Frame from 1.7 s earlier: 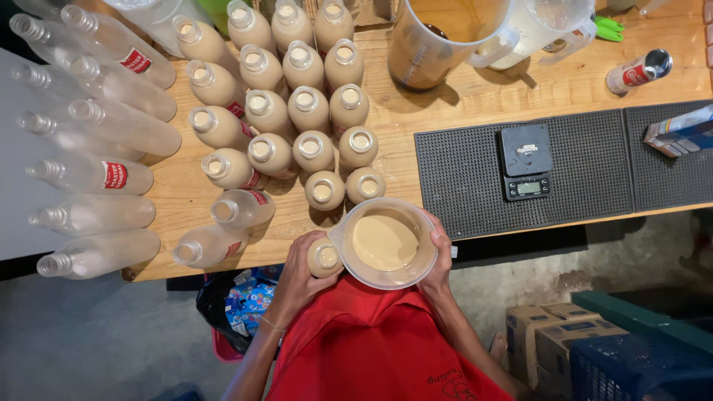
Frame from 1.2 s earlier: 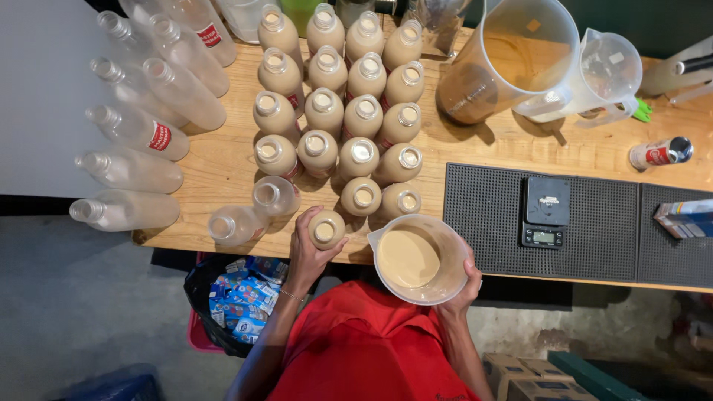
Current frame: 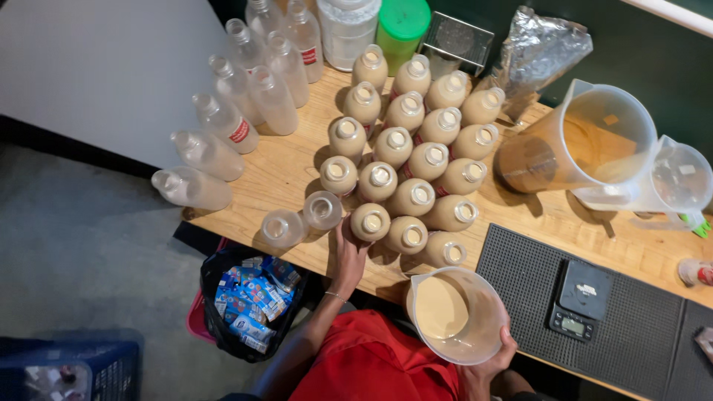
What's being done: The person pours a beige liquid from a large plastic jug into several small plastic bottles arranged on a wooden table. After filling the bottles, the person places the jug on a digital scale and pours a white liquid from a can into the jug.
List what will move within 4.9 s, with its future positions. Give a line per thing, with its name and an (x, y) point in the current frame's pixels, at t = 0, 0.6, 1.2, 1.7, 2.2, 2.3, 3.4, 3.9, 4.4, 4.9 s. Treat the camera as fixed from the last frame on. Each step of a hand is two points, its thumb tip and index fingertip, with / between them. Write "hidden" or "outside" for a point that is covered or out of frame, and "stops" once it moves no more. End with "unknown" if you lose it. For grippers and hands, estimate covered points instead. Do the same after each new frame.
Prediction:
large clear plastic jug with black marking: (455, 314) (449, 313) (379, 307) (340, 287) (347, 287) (346, 288) (420, 321) (450, 326) (460, 336) (466, 339)
small plastic bottle with red label: (322, 211) (322, 211) (299, 222) (317, 213) (318, 213) (315, 214) (341, 286) (369, 284) stops
left hand: (373, 245)/(353, 221) (365, 252)/(346, 238) (312, 242)/(298, 213) (318, 235)/(320, 202) (328, 229)/(314, 211) (325, 228)/(312, 212) (351, 316)/(343, 274) (375, 310)/(378, 272) (384, 318)/(396, 282) (387, 319)/(399, 284)
right hand: (507, 337)/(495, 310) (495, 322)/(483, 299) (430, 307)/(415, 280) (388, 281)/(374, 255) (393, 274)/(374, 251) (394, 275)/(374, 252) (476, 328)/(461, 295) (507, 339)/(497, 300) (511, 347)/(503, 311) (510, 346)/(503, 312)

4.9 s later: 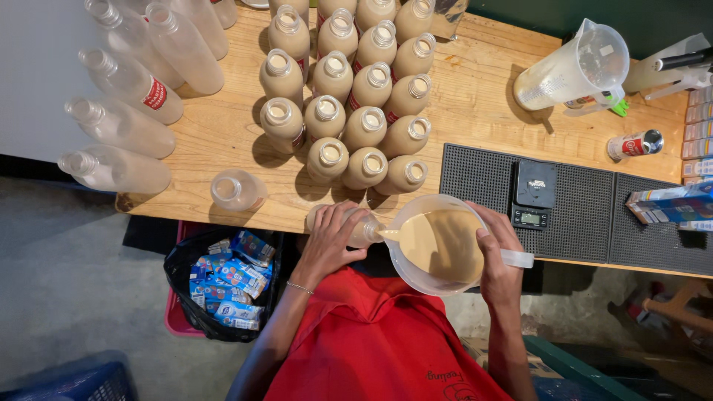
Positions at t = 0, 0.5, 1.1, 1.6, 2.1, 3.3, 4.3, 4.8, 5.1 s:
right hand: (482, 237)/(470, 210) (479, 232)/(467, 208) (476, 230)/(464, 205) (472, 228)/(461, 205) (468, 229)/(457, 203) (459, 228)/(448, 202) stops

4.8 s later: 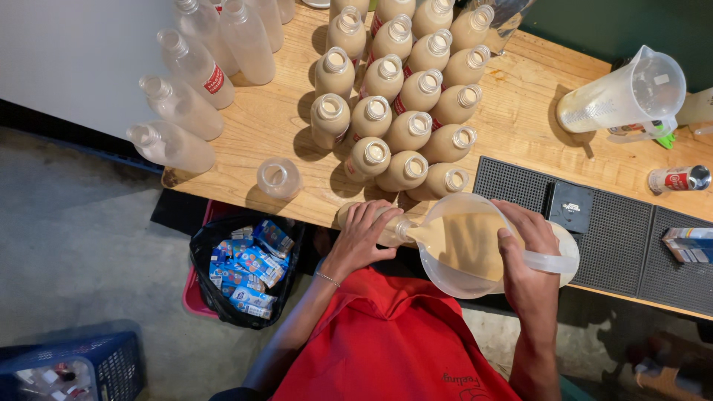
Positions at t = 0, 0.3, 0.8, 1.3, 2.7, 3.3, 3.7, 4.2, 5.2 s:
large clear plastic jug with black marking: (486, 246) (489, 247) (499, 249) (511, 248) (510, 250) (508, 247) (505, 245) stops

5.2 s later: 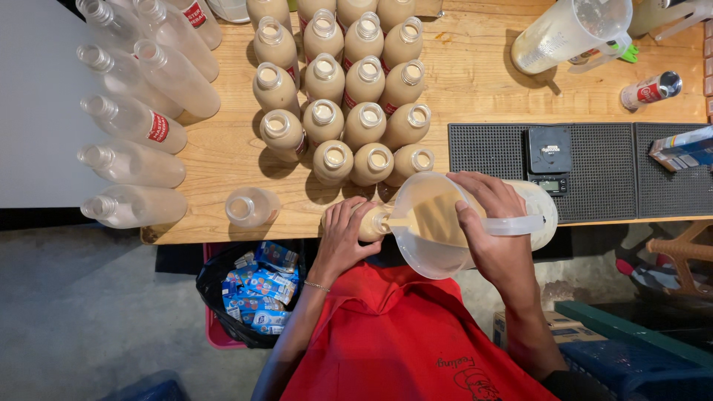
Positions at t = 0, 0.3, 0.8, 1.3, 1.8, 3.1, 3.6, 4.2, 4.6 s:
large clear plastic jug with black marking: (468, 221) (468, 222) (461, 224) (413, 232) (382, 235) (341, 240) (305, 260) (247, 320) (253, 324)
small plastic bottle with red label: (360, 221) (361, 220) (362, 222) (340, 226) (320, 206) (292, 174) stops
small plastic bottle with red label: (252, 207) (252, 207) (252, 207) (252, 207) (252, 207) (252, 207) (252, 210) (226, 311) (251, 295)
left hand: (378, 248)/(376, 208) (379, 248)/(376, 209) (377, 248)/(372, 209) (353, 252)/(334, 217) (330, 229)/(307, 204) (270, 260)/(282, 250) (266, 230)/(221, 209) (236, 326)/(184, 328) (262, 317)/(213, 306)
right hand: (461, 210)/(448, 181) (460, 211)/(447, 182) (461, 212)/(447, 185) (462, 222)/(449, 195) (434, 232)/(416, 203) (381, 214)/(358, 201) (339, 232)/(320, 219) (255, 290)/(241, 266) (267, 300)/(253, 262)

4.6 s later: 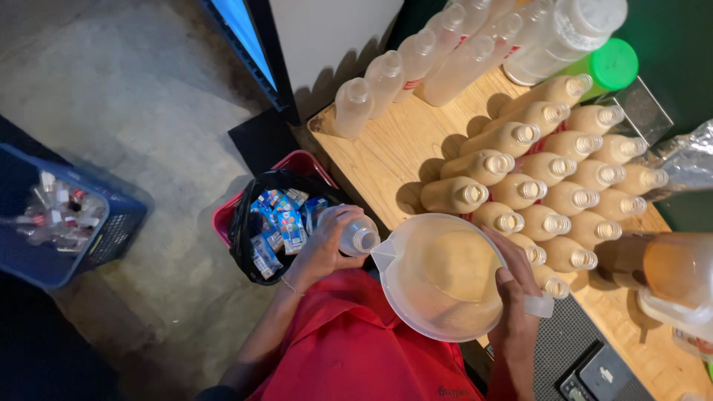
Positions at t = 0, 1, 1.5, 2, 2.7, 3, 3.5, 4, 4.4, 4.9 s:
large clear plastic jug with black marking: (446, 275) (565, 354) (619, 390) (639, 397) outside outside stops
small plastic bottle with red label: (354, 236) (433, 261) (459, 278) (466, 283) (477, 290) stops
left hand: (370, 262)/(363, 222) (452, 304)/(478, 273) (482, 325)/(508, 291) (488, 328)/(510, 295) (499, 333)/(521, 300) (499, 330)/(519, 300) stops
right hand: (504, 278)/(486, 240) (594, 360)/(594, 329) (626, 381)/(627, 354) (629, 378)/(635, 350) (636, 379)/(645, 354) (640, 378)/(648, 351) (636, 370)/(644, 345) (635, 368)/(643, 341) (624, 364)/(636, 341) (626, 363)/(636, 339)

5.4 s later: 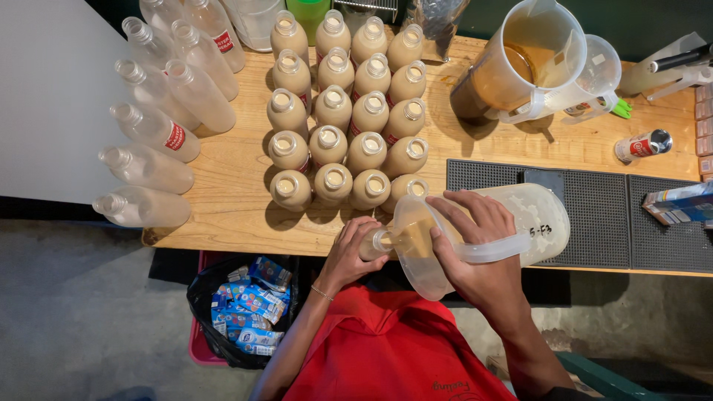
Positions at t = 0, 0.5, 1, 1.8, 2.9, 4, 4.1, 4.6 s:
right hand: (434, 237)/(429, 207) (432, 236)/(425, 208) (428, 237)/(421, 207) (423, 242)/(417, 210) (411, 246)/(407, 215) (392, 249)/(393, 219) (390, 252)/(391, 220) (405, 248)/(404, 219)

